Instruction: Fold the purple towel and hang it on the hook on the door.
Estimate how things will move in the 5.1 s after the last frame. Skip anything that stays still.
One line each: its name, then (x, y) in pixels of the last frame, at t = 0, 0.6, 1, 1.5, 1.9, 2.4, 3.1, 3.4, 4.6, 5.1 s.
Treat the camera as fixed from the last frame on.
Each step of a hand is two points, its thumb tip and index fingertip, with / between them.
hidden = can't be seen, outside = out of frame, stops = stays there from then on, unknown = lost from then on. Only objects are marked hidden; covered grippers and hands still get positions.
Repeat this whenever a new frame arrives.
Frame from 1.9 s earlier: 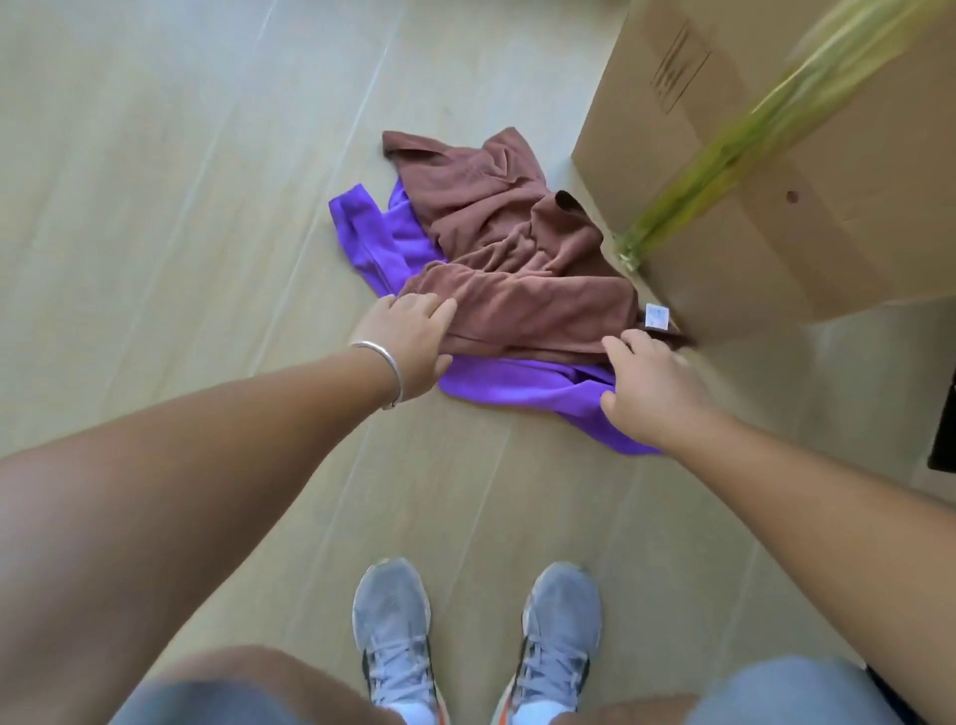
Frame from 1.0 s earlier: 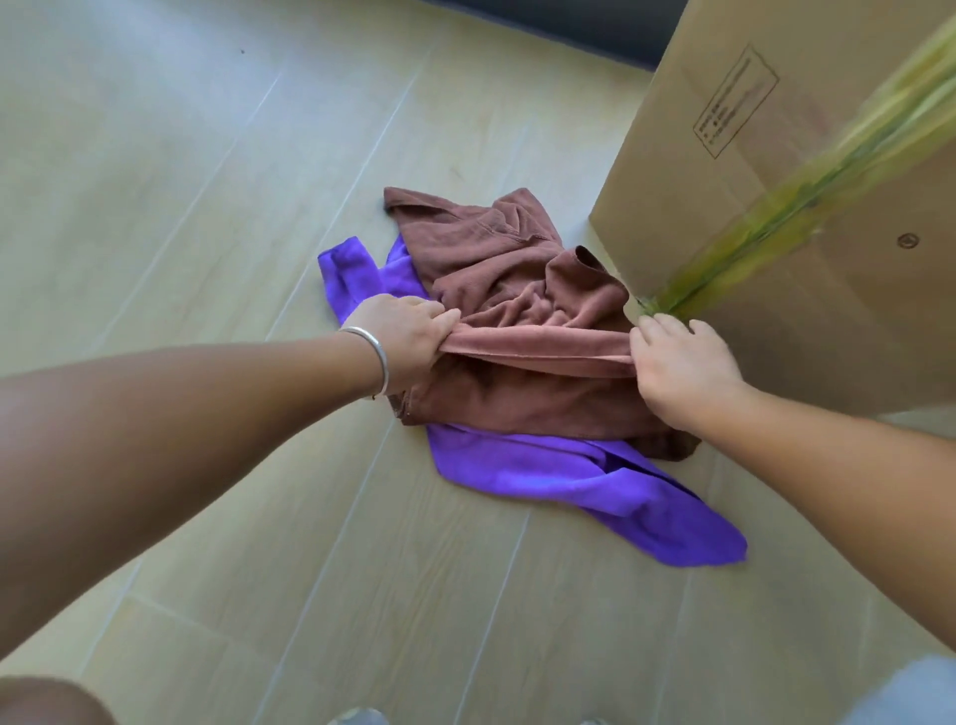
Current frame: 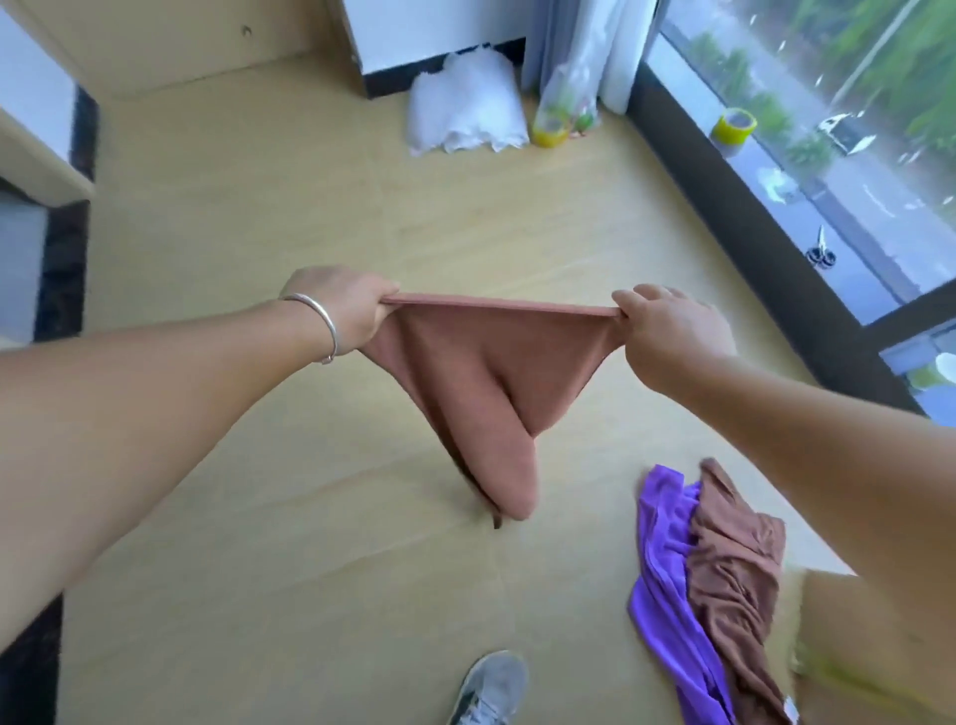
brown towel: (485, 381) (418, 471) (458, 571) (469, 601) (476, 573) (470, 550) (459, 529) (460, 527) (357, 594) hidden
left hand: (391, 294)/(389, 302) (280, 550)/(302, 521) (376, 708)/(385, 695) (393, 623)/(389, 631) (404, 518)/(394, 492) (450, 547)/(441, 514) (443, 619)/(432, 575) (422, 606)/(429, 584) (176, 602)/(194, 599) unknown
right hand: (640, 315)/(623, 313) (532, 474)/(530, 467) (572, 637)/(571, 622) (541, 571)/(546, 571) (511, 483)/(507, 466) (499, 525)/(485, 488) (525, 592)/(506, 543) (528, 580)/(507, 548) (484, 510)/(492, 485) unknown

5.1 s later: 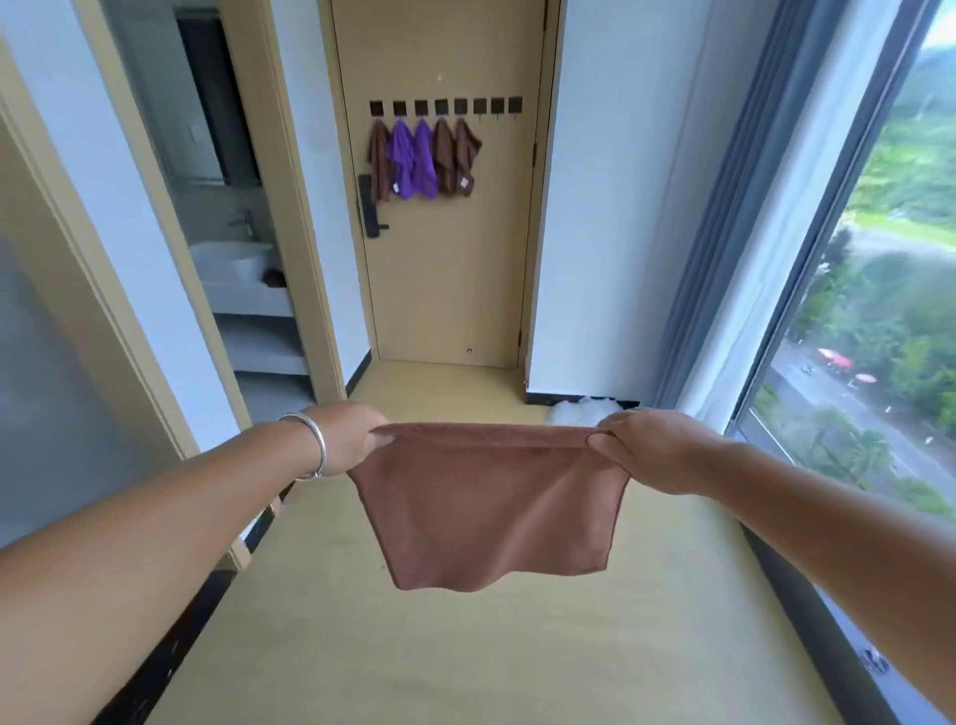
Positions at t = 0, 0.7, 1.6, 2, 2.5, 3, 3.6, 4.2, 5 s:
brown towel: (490, 501) (524, 346) (544, 314) (467, 250) (446, 220) (484, 188) (488, 190) (471, 159) (474, 163)
left hand: (392, 430)/(368, 456) (350, 126)/(304, 157) (381, 99)/(346, 144) (359, 118)/(336, 145) (371, 143)/(357, 162) (420, 115)/(412, 130) (440, 135)/(433, 145) (432, 125)/(425, 136) (442, 130)/(439, 139)
right hand: (589, 434)/(611, 463) (706, 85)/(738, 155) (701, 97)/(673, 115) (571, 108)/(568, 122) (526, 144)/(524, 146) (542, 112)/(540, 116) (535, 134)/(534, 138) (510, 122)/(511, 128) (503, 126)/(505, 128)

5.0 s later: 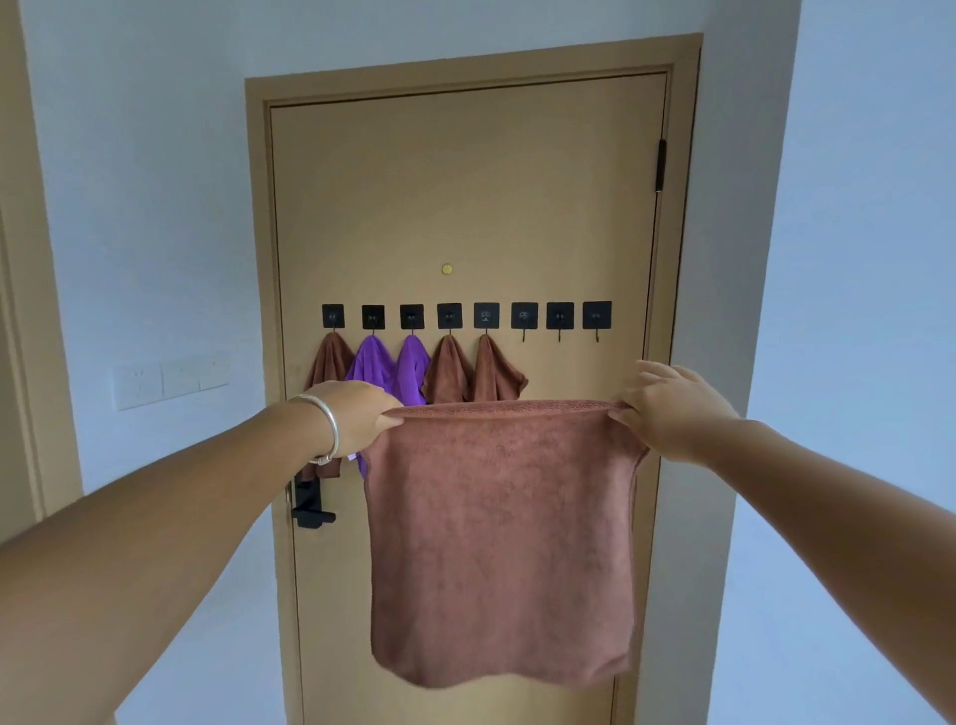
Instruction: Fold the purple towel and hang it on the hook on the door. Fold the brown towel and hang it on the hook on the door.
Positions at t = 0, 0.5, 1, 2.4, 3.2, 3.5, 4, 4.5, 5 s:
brown towel: (503, 538) (502, 472) (504, 404) (512, 406) (519, 422) (519, 422) (519, 422) hidden hidden
left hand: (401, 412)/(395, 434) (438, 388)/(430, 401) (460, 348)/(458, 360) (511, 380)/(512, 372) (542, 346)/(540, 346) (565, 366)/(574, 347) (629, 396)/(647, 367) (759, 469)/(814, 417) unknown
right hand: (609, 406)/(607, 403) (581, 386)/(584, 387) (572, 348)/(583, 357) (534, 377)/(529, 358) (591, 380)/(589, 378) (621, 373)/(620, 360) (678, 406)/(688, 385) (841, 541)/(909, 486) unknown

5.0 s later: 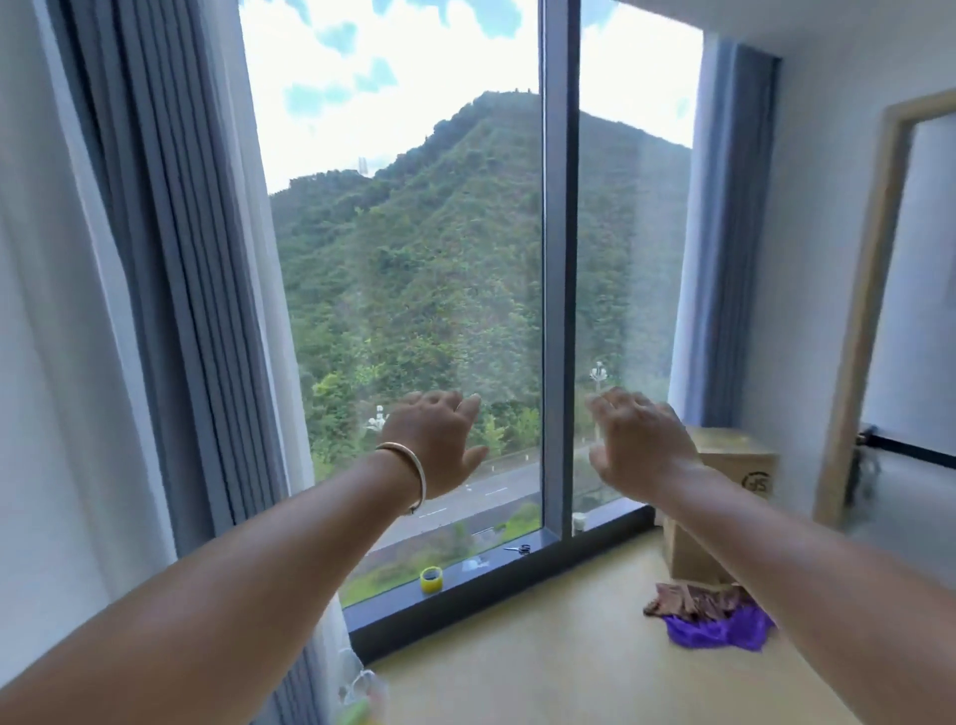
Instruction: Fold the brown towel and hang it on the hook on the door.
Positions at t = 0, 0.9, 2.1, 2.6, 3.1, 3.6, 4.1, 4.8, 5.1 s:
left hand: (493, 442)/(480, 388) outside outside outside outside outside outside (806, 391)/(787, 382) (775, 456)/(758, 453)
right hand: (593, 441)/(583, 396) outside outside outside outside outside outside (844, 393)/(824, 383) (807, 449)/(788, 444)

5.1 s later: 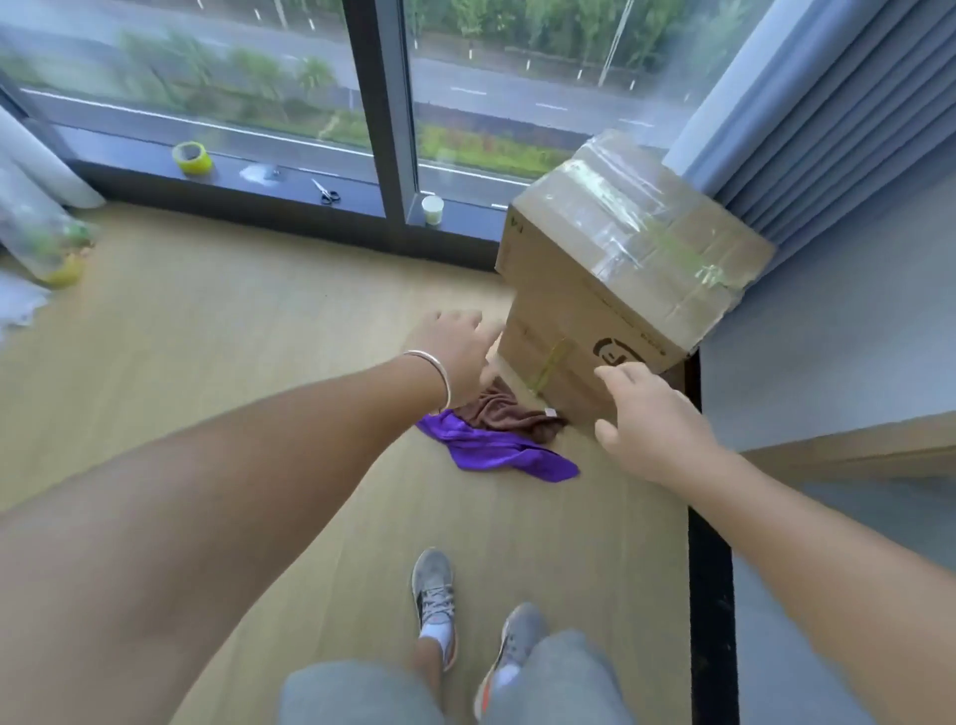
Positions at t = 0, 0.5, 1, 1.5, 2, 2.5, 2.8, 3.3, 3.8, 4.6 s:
purple towel: (490, 450) (490, 450) (490, 450) (549, 471) (512, 447) (434, 386) (336, 367) (129, 385) (208, 487) (339, 513)
left hand: (501, 362)/(499, 322) (488, 459)/(483, 436) (517, 451)/(516, 439) (561, 469)/(572, 459) (549, 452)/(538, 446) (430, 367)/(428, 372) (293, 354)/(297, 359) outside (180, 580)/(179, 579) (318, 575)/(320, 574)
right hand: (600, 414)/(599, 363) (557, 479)/(558, 458) (561, 479)/(567, 469) (585, 485)/(596, 477) (540, 473)/(547, 449) (478, 410)/(482, 406) (424, 356)/(423, 362) (202, 295)/(212, 304) (290, 429)/(305, 425) (369, 462)/(376, 455)

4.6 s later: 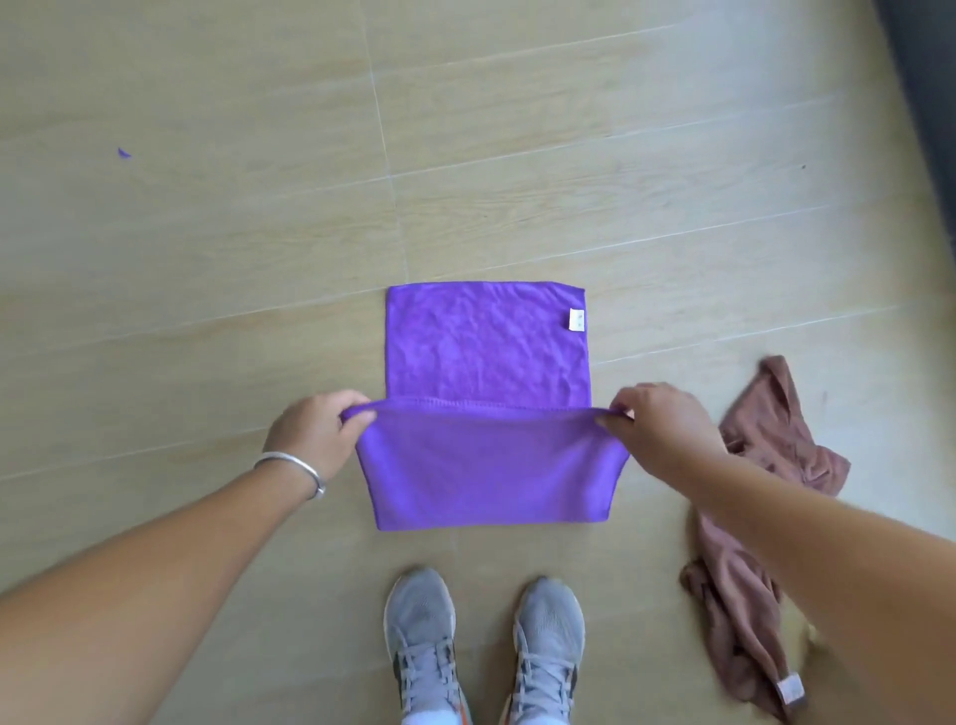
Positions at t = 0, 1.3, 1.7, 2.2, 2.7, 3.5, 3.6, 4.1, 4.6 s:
purple towel: (487, 407) (483, 327) (482, 326) (472, 335) hidden hidden hidden hidden hidden
left hand: (365, 413)/(369, 414) (432, 436)/(438, 386) (392, 401)/(405, 389) (304, 315)/(330, 269) unknown
right hand: (600, 411)/(615, 416) (534, 435)/(528, 379) (567, 416)/(545, 383) (608, 317)/(600, 294) unknown

